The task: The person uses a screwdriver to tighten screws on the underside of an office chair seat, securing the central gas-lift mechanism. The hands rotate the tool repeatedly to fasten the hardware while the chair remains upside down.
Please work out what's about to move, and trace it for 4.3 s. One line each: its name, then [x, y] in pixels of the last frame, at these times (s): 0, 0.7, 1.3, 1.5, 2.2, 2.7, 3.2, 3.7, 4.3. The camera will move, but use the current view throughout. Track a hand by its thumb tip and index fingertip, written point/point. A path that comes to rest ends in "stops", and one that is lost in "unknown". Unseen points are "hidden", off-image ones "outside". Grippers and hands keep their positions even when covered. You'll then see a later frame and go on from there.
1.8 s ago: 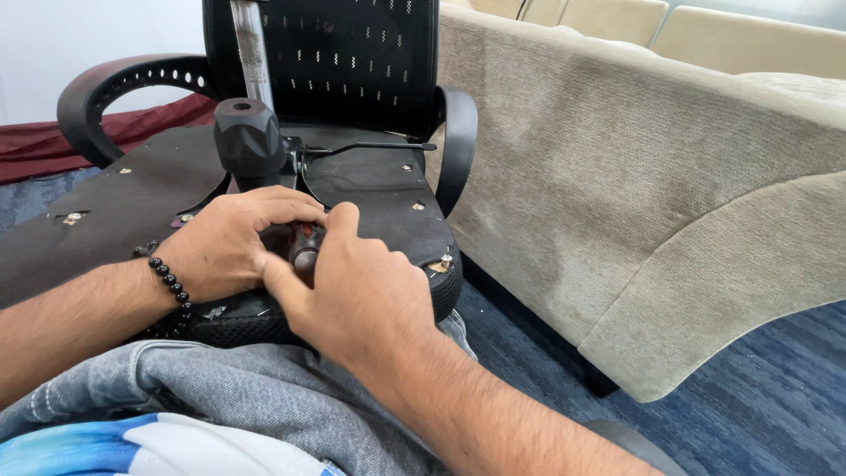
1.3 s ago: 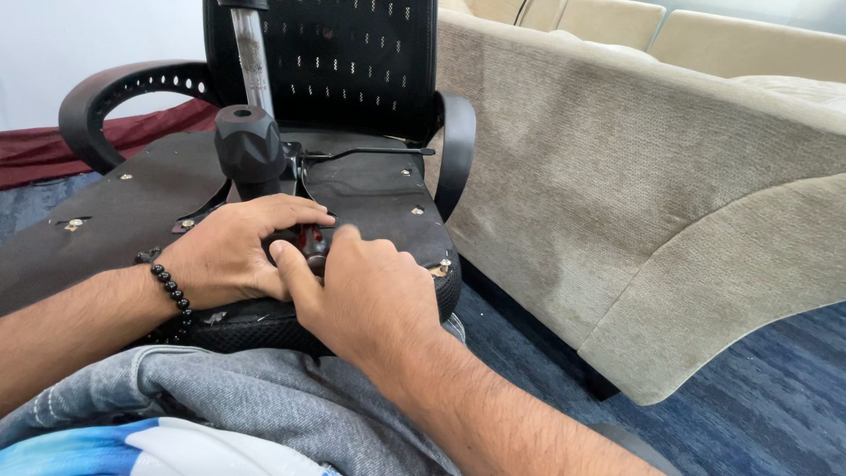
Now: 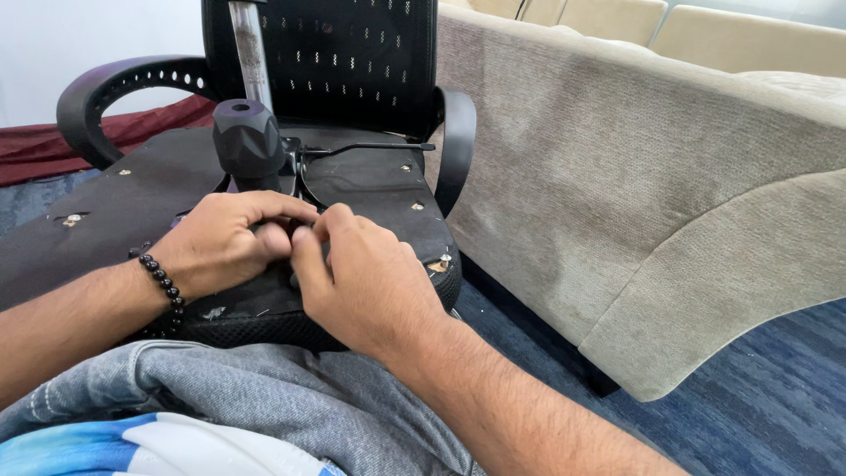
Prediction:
black and red screwdriver: [300, 230] [302, 241] [299, 238] [298, 240] [287, 246] stops
left hand: [301, 236]/[316, 212] [263, 192]/[306, 225] [265, 186]/[302, 222] [271, 187]/[303, 224] [272, 189]/[302, 223] [278, 189]/[307, 224] [275, 186]/[305, 221] [280, 188]/[306, 226] [282, 191]/[307, 224]
right hand: [299, 238]/[325, 247] [275, 278]/[330, 266] [276, 256]/[327, 275] [262, 288]/[331, 259] [261, 284]/[312, 258] [248, 302]/[307, 255] [258, 280]/[305, 265] [250, 281]/[309, 279] [246, 296]/[313, 242]

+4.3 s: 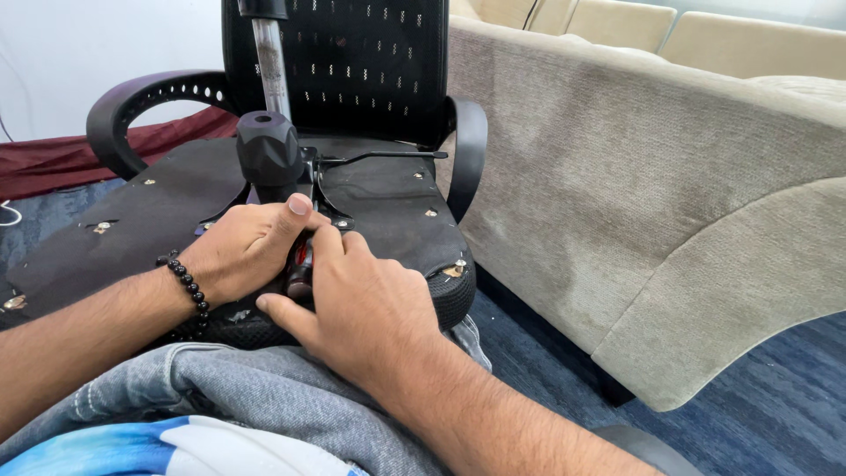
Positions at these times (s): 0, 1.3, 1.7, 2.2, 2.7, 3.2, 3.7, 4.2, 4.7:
black and red screwdriver: [303, 254] [301, 256] [295, 266] [298, 248] [307, 239] [275, 250] [282, 240] [289, 230] [296, 221]
left hand: [301, 201]/[323, 232] [285, 193]/[322, 232] [312, 228]/[318, 222] [317, 215]/[308, 242] [304, 208]/[305, 250] [297, 195]/[280, 231] [288, 198]/[278, 230] [293, 200]/[268, 248] [291, 196]/[272, 220]
right hand: [268, 302]/[331, 250] [274, 299]/[322, 244] [280, 289]/[319, 227] [290, 273]/[321, 266] [322, 230]/[292, 255] [278, 219]/[258, 267] [275, 216]/[266, 235] [298, 213]/[266, 233] [305, 217]/[289, 213]

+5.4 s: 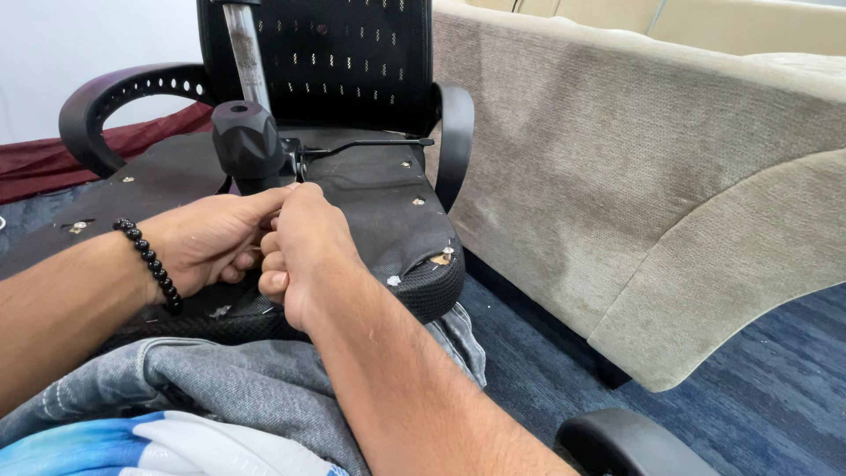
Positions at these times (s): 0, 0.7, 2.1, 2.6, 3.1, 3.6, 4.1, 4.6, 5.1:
black and red screwdriver: hidden hidden hidden [304, 228] [273, 244] [279, 250] [285, 233] [279, 236] [291, 230]
left hand: [295, 187]/[276, 233] [301, 191]/[288, 240] [302, 209]/[271, 235] [298, 212]/[289, 243] [296, 197]/[282, 246] [294, 207]/[278, 240] stops
right hand: [303, 197]/[277, 220] [297, 203]/[278, 243] [284, 274]/[322, 257] [289, 236]/[321, 279] [276, 271]/[302, 201] [251, 278]/[296, 234] [256, 286]/[285, 245] [256, 273]/[308, 242] [258, 263]/[318, 254]

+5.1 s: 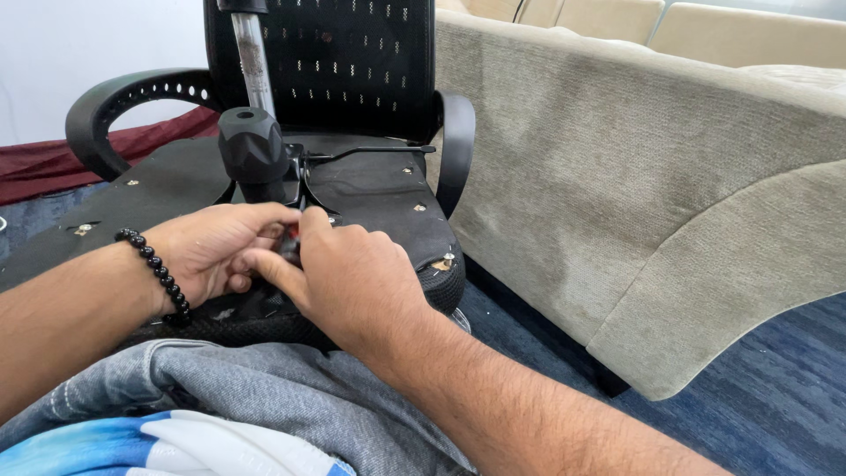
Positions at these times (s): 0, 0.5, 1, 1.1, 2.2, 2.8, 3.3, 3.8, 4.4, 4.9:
left hand: [295, 212]/[283, 238] [295, 206]/[281, 236] [295, 193]/[274, 232] [292, 199]/[282, 236] [296, 202]/[278, 239] [300, 201]/[290, 246] [302, 198]/[291, 245] [302, 197]/[287, 244] [302, 196]/[297, 248] [305, 203]/[286, 245]
right hand: [259, 265]/[318, 256] [263, 252]/[324, 251] [252, 243]/[319, 235] [261, 256]/[317, 236] [290, 262]/[297, 226] [289, 256]/[293, 227] [288, 256]/[299, 229] [283, 257]/[305, 230] [293, 256]/[314, 236] [280, 260]/[328, 245]

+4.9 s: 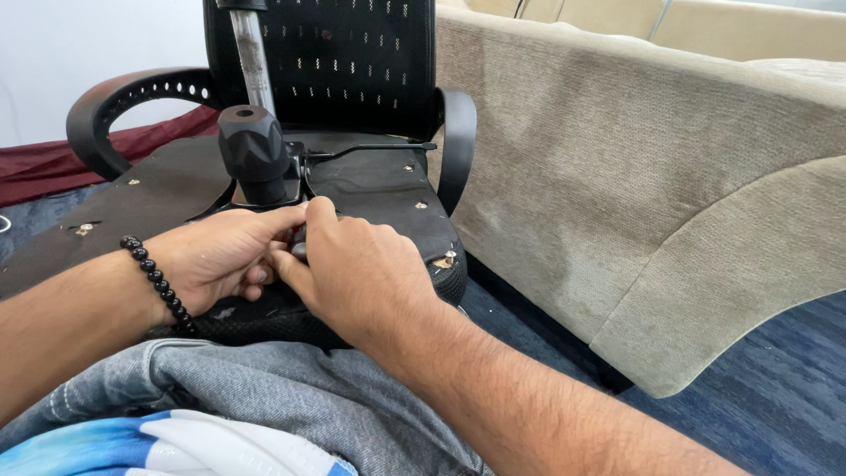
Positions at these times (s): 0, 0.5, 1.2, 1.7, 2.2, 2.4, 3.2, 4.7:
left hand: [306, 202]/[288, 245] [300, 203]/[281, 243] [297, 203]/[284, 245] [310, 200]/[293, 252] [306, 199]/[298, 249] [298, 186]/[290, 243] [303, 201]/[304, 248] [300, 209]/[300, 246]
right hand: [281, 260]/[329, 245] [268, 252]/[324, 248] [287, 243]/[326, 248] [296, 241]/[327, 244] [279, 251]/[314, 232] [271, 235]/[322, 257] [270, 257]/[326, 243] [263, 277]/[333, 262]

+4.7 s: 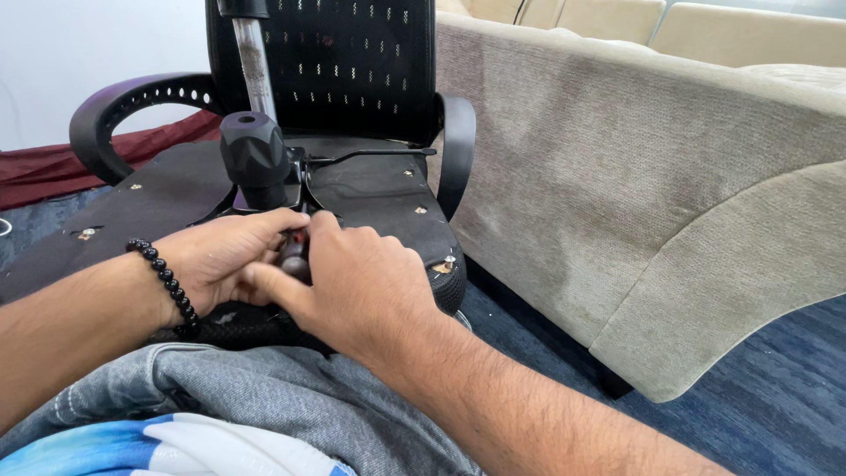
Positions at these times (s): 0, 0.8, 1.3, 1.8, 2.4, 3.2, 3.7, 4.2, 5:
right hand: [264, 281]/[334, 266] [265, 269]/[313, 256] [265, 268]/[327, 266] [263, 257]/[325, 277] [273, 262]/[334, 283] [253, 275]/[291, 230] [273, 276]/[334, 251] [264, 279]/[328, 239] [274, 269]/[335, 267]

